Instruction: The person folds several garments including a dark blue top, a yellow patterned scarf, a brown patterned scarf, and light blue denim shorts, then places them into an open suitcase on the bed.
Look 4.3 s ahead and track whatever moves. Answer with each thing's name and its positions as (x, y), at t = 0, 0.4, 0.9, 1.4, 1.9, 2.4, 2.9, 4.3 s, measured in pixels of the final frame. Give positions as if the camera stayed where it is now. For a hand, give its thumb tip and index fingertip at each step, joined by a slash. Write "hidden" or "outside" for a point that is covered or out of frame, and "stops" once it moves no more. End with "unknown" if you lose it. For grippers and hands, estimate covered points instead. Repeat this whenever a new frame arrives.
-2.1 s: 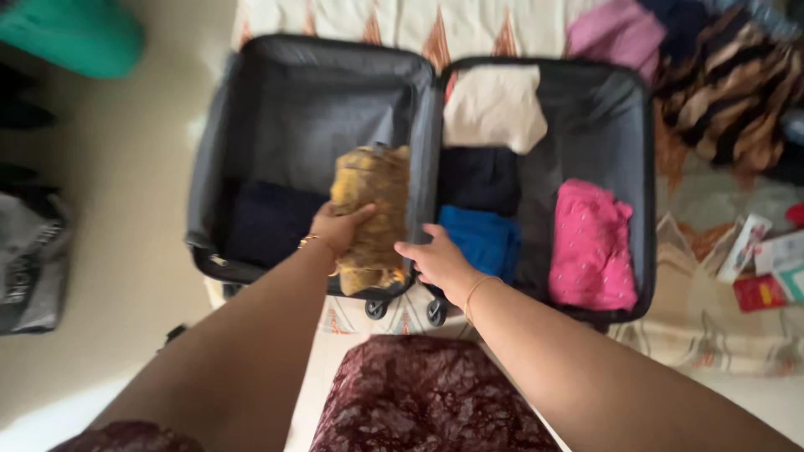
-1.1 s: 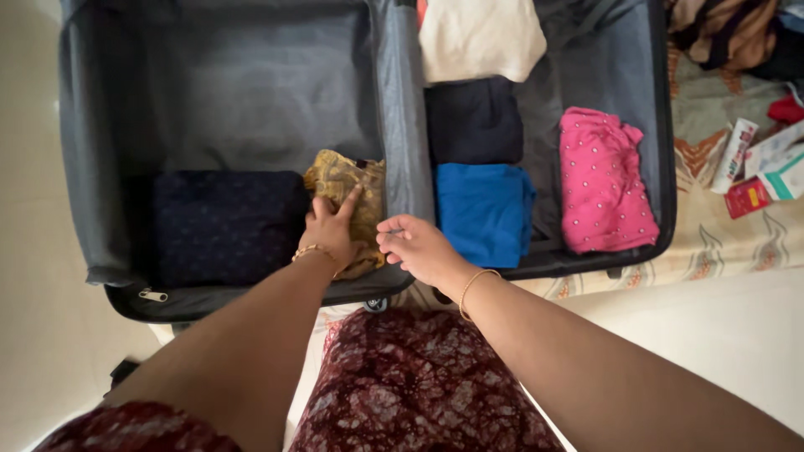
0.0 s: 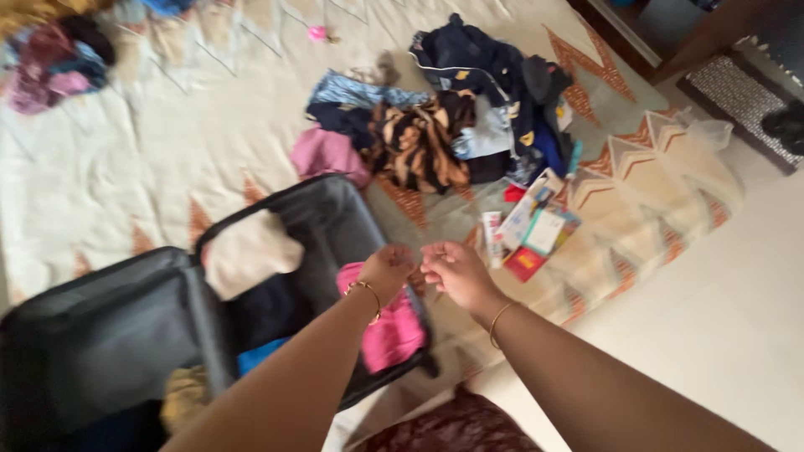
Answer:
brown and black striped scarf: (421, 142) (421, 142) (426, 128) (439, 146) (513, 194) (757, 379) outside outside
left hand: (412, 262)/(411, 251) (429, 193)/(428, 195) (427, 129)/(402, 135) (467, 220)/(466, 210) (431, 145)/(467, 159) outside outside outside
right hand: (428, 254)/(424, 255) (472, 190)/(468, 189) (461, 151)/(457, 150) (467, 160)/(456, 169) (574, 126)/(541, 132) (752, 233)/(732, 189) outside outside

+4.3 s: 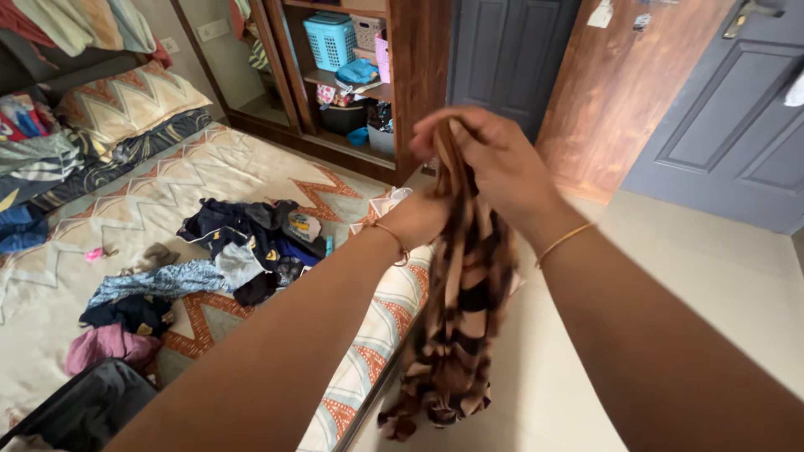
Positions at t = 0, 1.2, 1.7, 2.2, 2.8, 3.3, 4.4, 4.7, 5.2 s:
brown and black striped scarf: (462, 282) (450, 245) (460, 239) (393, 216) (354, 292) (338, 285) (381, 228) (401, 245) (408, 246)
left hand: (464, 193)/(464, 186) (231, 135)/(214, 145) (501, 192)/(488, 161) outside (372, 231)/(399, 230) (365, 335)/(388, 313) (286, 187)/(284, 160) (269, 189)/(257, 188) (449, 155)/(466, 162)
right hand: (459, 124)/(436, 125) (662, 134)/(654, 123) (543, 44)/(515, 41) (466, 283)/(446, 291) (372, 258)/(352, 264) (372, 157)/(361, 151) (605, 40)/outside (642, 48)/outside (432, 74)/(432, 52)

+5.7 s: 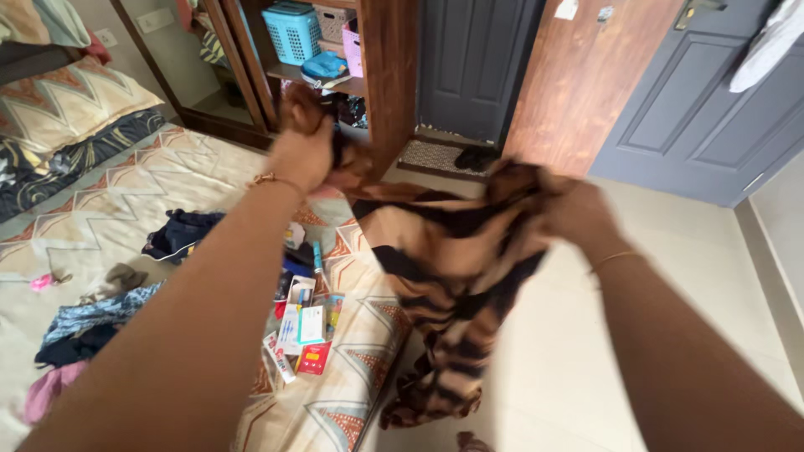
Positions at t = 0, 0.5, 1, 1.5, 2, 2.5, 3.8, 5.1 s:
brown and black striped scarf: (446, 270) (433, 204) (394, 294) (435, 310) (386, 264) (410, 250) (395, 257) (469, 281)
left hand: (328, 120)/(299, 128) (434, 98)/(457, 114) (377, 121)/(395, 126) (350, 217)/(404, 221) (245, 98)/(264, 107) (201, 22)/(229, 29) (197, 72)/(205, 83) (487, 86)/(479, 62)
right hand: (520, 218)/(537, 185) (460, 175)/(486, 135) (432, 231)/(423, 236) (465, 202)/(446, 197) (574, 259)/(553, 259) (627, 240)/(605, 232) (609, 235)/(603, 235) (567, 169)/(551, 159)

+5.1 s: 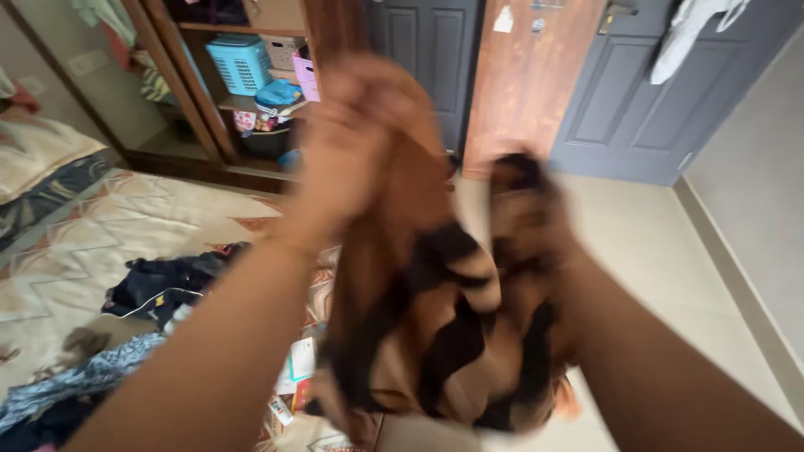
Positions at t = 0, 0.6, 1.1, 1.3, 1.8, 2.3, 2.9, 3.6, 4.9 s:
brown and black striped scarf: (427, 295) (422, 260) (371, 263) (368, 258) (380, 260) (430, 248) (413, 259) (427, 252) (357, 309)
left hand: (411, 112)/(400, 90) (407, 108)/(396, 117) (314, 95)/(318, 101) (261, 115)/(273, 117) (227, 144)/(241, 144) (256, 175)/(253, 166) (404, 100)/(399, 105) (416, 233)/(377, 170) (292, 277)/(325, 261)
right hand: (501, 174)/(486, 167) (414, 224)/(427, 196) (401, 291)/(394, 280) (448, 256)/(452, 232) (479, 157)/(493, 169) (583, 130)/(558, 99) (409, 140)/(395, 119) (401, 136)/(409, 103) (377, 245)/(369, 277)

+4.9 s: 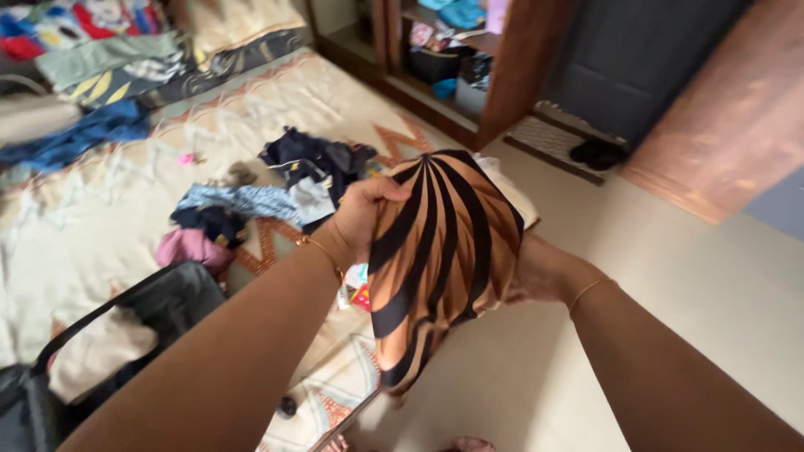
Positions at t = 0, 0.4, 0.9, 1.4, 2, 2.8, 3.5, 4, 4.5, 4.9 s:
brown and black striped scarf: (442, 251) (326, 214) (230, 160) (293, 280) (306, 280) (305, 280) (184, 288) outside outside outside
left hand: (398, 191)/(434, 191) (294, 134)/(311, 139) (211, 157)/(183, 124) (283, 354)/(281, 348) (282, 283)/(262, 276) (294, 280)/(306, 284) (147, 286)/(178, 284) outside/(13, 404) outside outside
right hand: (493, 200)/(469, 229) (367, 139)/(362, 129) (286, 148)/(268, 121) (339, 325)/(326, 312) (327, 265)/(342, 242) (320, 262)/(316, 286) (196, 256)/(190, 272) (11, 382)/(11, 393) outside outside

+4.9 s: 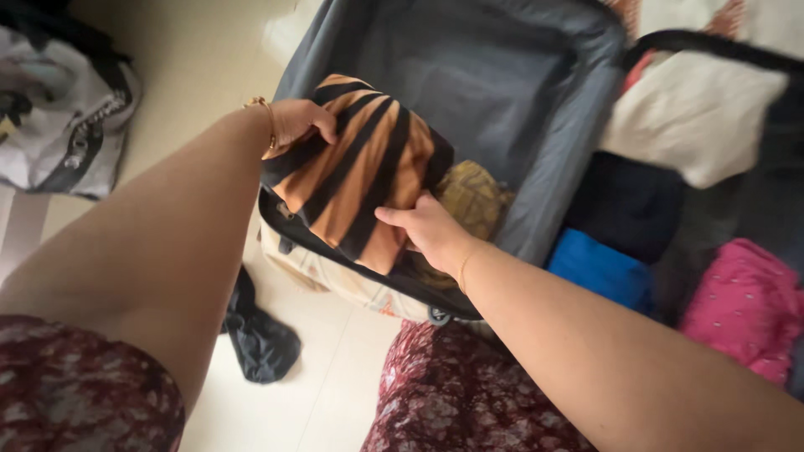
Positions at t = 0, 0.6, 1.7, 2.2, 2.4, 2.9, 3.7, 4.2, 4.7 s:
brown and black striped scarf: (358, 169) (341, 182) (381, 219) stops
left hand: (337, 138)/(348, 143) (362, 213)/(314, 135) outside/(775, 260) outside outside outside outside unknown
right hand: (380, 212)/(384, 200) (378, 232)/(398, 202) outside outside outside outside outside unknown

